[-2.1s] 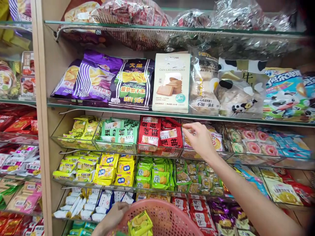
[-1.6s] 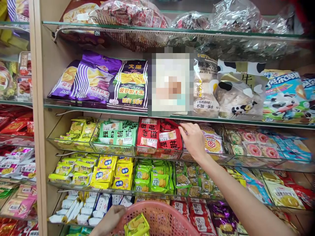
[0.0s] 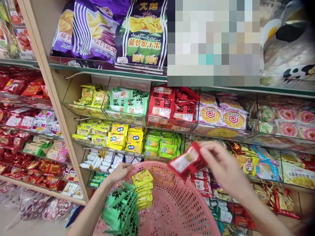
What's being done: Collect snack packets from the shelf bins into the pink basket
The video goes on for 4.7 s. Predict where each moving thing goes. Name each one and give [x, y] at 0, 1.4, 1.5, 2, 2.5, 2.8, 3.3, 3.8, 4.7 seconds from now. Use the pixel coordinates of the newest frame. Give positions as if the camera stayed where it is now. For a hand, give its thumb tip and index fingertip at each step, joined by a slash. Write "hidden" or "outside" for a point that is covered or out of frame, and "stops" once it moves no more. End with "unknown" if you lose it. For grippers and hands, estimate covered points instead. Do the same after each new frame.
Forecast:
pink plastic basket: [160, 205] [154, 215] [154, 215] [154, 215] [154, 215] [154, 214] [154, 213] [155, 214] [156, 211]
red snack packet: [187, 161] [163, 210] [162, 212] [160, 214] [159, 205] stops

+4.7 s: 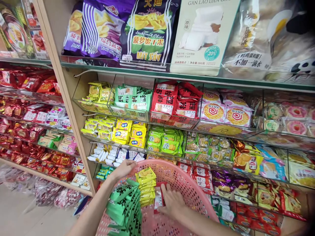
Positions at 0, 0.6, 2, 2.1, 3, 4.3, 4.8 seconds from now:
pink plastic basket: [157, 202] [157, 179] [157, 181] [157, 184] [155, 200] [153, 179] [154, 174]
red snack packet: [160, 199] [162, 188] stops
red snack packet: [164, 104] [164, 104] [170, 101] [169, 117] [164, 186] [158, 207] [158, 207]
right hand: [161, 213]/[162, 187] [177, 118]/[177, 119] [185, 96]/[188, 98] [187, 111]/[190, 115] [173, 186]/[175, 192] [170, 171]/[173, 177] [176, 95]/[176, 96]

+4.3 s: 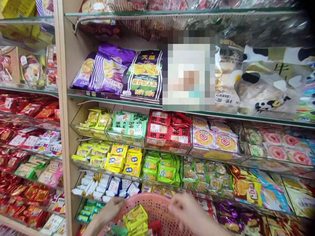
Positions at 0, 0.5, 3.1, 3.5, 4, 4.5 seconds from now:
pink plastic basket: [150, 218] [152, 211] outside outside outside [153, 233]
red snack packet: [157, 132] [157, 132] outside outside outside hidden
right hand: [169, 206]/[173, 215] [170, 123]/[170, 124] [159, 212]/[157, 216] [155, 216]/[157, 207] outside/[159, 212] unknown

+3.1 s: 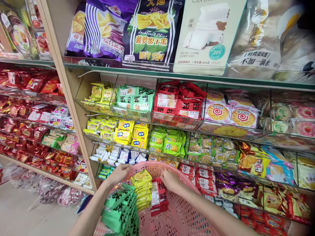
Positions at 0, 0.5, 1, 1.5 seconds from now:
pink plastic basket: [154, 203] [154, 202] [156, 199] [158, 189]
right hand: [163, 176]/[161, 178] [160, 178]/[161, 172] [159, 205]/[163, 176] unknown

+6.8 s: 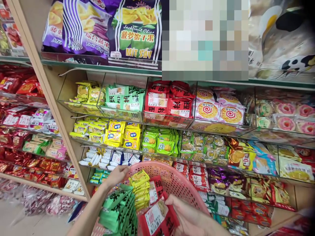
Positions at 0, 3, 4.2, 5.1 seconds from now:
pink plastic basket: [153, 203] [155, 179] [154, 184] [154, 201]
red snack packet: [158, 218] [159, 203] stops
red snack packet: [180, 108] [179, 106] [180, 102] [159, 187]
right hand: [164, 201]/[156, 215] [188, 93]/[188, 96] [195, 101]/[191, 98] [161, 169]/[163, 175]

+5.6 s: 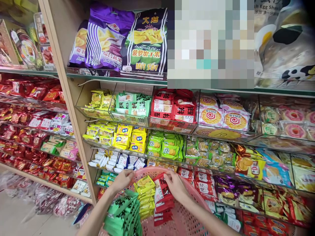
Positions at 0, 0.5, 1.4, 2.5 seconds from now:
pink plastic basket: [157, 205] [160, 201] [159, 185] [155, 186]
red snack packet: [162, 109] [162, 109] [162, 109] [164, 98]
right hand: [165, 174]/[164, 176] [163, 206]/[168, 180] [175, 97]/[175, 99] [174, 88]/[173, 89]

